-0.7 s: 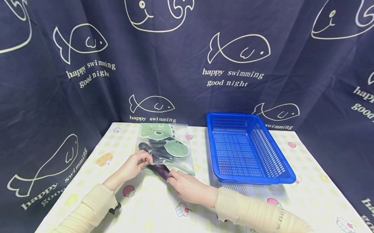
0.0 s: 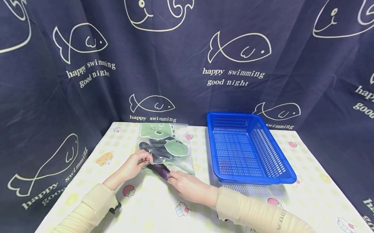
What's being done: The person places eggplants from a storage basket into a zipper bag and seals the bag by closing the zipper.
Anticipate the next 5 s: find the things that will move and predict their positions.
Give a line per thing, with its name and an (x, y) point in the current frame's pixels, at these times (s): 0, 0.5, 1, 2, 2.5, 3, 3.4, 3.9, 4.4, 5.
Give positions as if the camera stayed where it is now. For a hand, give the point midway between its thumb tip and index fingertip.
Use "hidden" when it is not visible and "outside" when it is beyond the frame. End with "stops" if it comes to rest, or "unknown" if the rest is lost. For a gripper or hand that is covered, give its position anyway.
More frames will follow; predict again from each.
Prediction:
purple eggplant: (160, 170) (156, 166) (152, 160) (150, 154) stops
left hand: (152, 164) (153, 163) (153, 164) (152, 163) (150, 167) (146, 171) (140, 175) (132, 173) (132, 172) (130, 170)
right hand: (175, 184) (169, 180) (165, 175) (165, 173) (168, 168) (170, 167) (169, 167) (170, 172) (151, 175) (134, 171)

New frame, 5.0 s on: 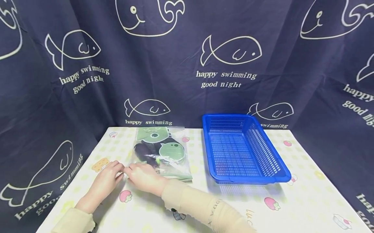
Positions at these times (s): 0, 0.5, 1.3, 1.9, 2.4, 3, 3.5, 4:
right hand: (130, 176) (128, 173) (135, 175) (143, 178) (151, 179) (161, 179) (172, 180) (181, 181)

